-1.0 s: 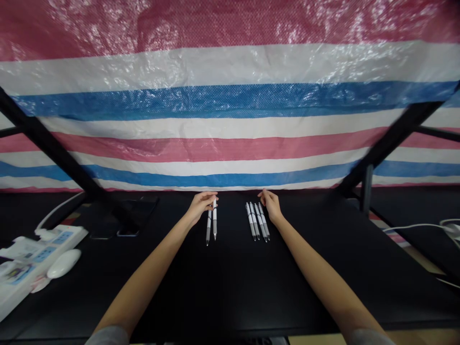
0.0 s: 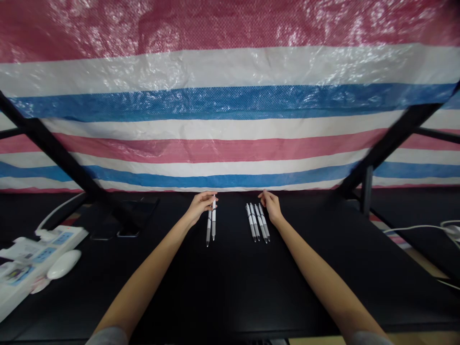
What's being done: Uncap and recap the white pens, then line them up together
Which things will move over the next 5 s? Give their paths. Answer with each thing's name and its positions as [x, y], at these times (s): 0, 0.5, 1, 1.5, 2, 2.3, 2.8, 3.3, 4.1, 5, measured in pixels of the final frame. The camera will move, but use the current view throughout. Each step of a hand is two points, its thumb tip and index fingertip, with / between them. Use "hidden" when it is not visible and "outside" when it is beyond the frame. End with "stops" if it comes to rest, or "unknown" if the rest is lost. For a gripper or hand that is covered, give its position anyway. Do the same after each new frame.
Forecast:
white pen with grey grip: [251, 222] [251, 222] [251, 222] [251, 222] [251, 222] [251, 222] [251, 222] [250, 222] [241, 214] [234, 210]
left hand: [217, 197]/[217, 193] [218, 199]/[219, 196] [217, 197]/[218, 195] [217, 198]/[218, 196] [218, 201]/[220, 197] [217, 203]/[220, 200] [218, 206]/[220, 208] [218, 204]/[219, 207] [230, 212]/[233, 206] [221, 209]/[219, 206]
right hand: [265, 188]/[259, 198] [265, 188]/[259, 198] [265, 188]/[259, 198] [265, 188]/[259, 198] [264, 188]/[259, 198] [263, 188]/[258, 198] [247, 201]/[253, 207] [244, 215]/[251, 217] [238, 213]/[238, 216] [243, 215]/[243, 215]

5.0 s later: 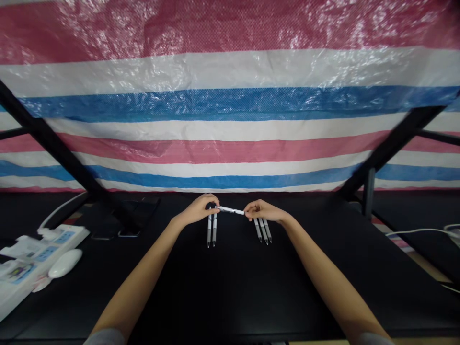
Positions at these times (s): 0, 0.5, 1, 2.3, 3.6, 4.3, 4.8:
white pen with grey grip: [235, 211] [235, 210] [234, 209] [224, 208] [228, 208] [234, 210] [235, 210]
left hand: [222, 210]/[220, 207] [220, 208]/[219, 208] [220, 207]/[218, 210] [207, 202]/[207, 208] [211, 203]/[212, 209] [220, 206]/[221, 212] [221, 208]/[221, 212]

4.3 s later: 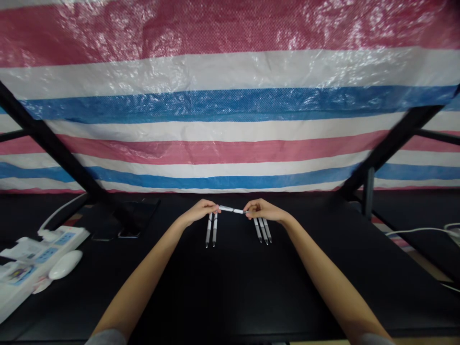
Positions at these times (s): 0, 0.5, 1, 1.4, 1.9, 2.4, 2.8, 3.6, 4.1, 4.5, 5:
white pen with grey grip: [234, 210] [235, 210] [235, 210] [235, 210] [235, 210] [233, 209] [233, 209] [234, 210] [234, 212] [234, 212] [221, 209]
left hand: [220, 207]/[221, 212] [221, 209]/[221, 212] [220, 207]/[220, 209] [222, 206]/[220, 216] [221, 211]/[219, 210] [219, 209]/[217, 209] [219, 209]/[216, 209] [218, 209]/[217, 210] [219, 211]/[218, 211] [219, 213]/[219, 209] [212, 191]/[211, 194]
right hand: [245, 216]/[244, 214] [244, 214]/[245, 215] [245, 210]/[245, 215] [245, 213]/[245, 214] [245, 206]/[244, 216] [246, 207]/[247, 215] [246, 210]/[248, 212] [246, 211]/[248, 215] [246, 209]/[247, 220] [246, 210]/[250, 223] [247, 204]/[243, 214]

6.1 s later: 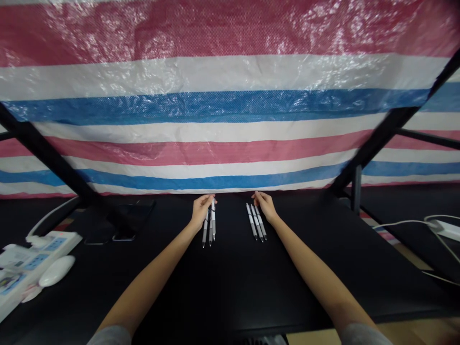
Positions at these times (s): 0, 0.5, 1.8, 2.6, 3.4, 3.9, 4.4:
left hand: [215, 196]/[215, 196] [215, 198]/[215, 199] [213, 197]/[214, 198] [213, 198]/[214, 200] [218, 207]/[220, 204] [218, 208]/[221, 206] [219, 207]/[221, 208]
right hand: [256, 190]/[253, 199] [255, 191]/[252, 199] [255, 190]/[253, 199] [255, 191]/[252, 199] [248, 201]/[249, 204] [244, 205]/[249, 206] [247, 199]/[250, 202]

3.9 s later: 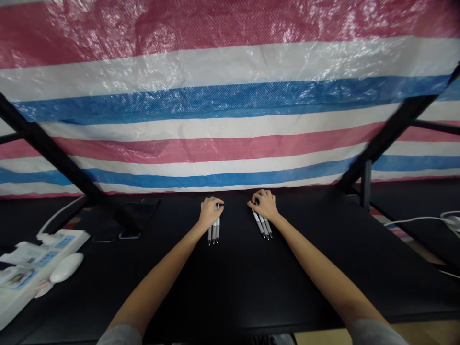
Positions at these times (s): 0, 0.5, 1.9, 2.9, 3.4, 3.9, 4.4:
white pen with grey grip: [257, 218] [257, 217] [238, 208] [234, 204] stops
left hand: [222, 206]/[225, 204] [223, 205]/[225, 206] [231, 208]/[233, 208] [218, 195]/[217, 207] stops
right hand: [249, 203]/[253, 204] [252, 196]/[254, 200] [236, 210]/[228, 200] [245, 209]/[243, 208] [247, 207]/[245, 206] stops

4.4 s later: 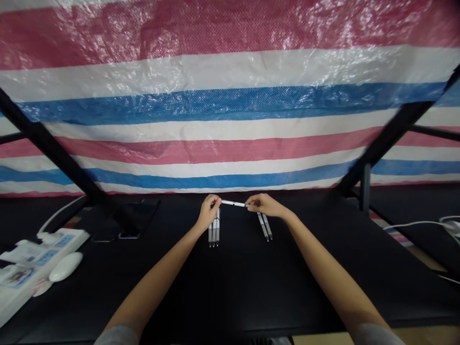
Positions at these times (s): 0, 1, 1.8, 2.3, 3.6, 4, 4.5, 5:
left hand: [220, 199]/[220, 205] [223, 201]/[224, 204] [217, 196]/[214, 212] [216, 194]/[213, 211] [215, 194]/[217, 205] [219, 197]/[214, 212] [221, 199]/[218, 213] [225, 203]/[224, 205]
right hand: [247, 209]/[246, 207] [247, 209]/[246, 208] [248, 213]/[247, 209] [255, 212]/[253, 209] [256, 212]/[255, 209] [250, 215]/[249, 212] [247, 215]/[245, 213] [247, 212]/[246, 213]

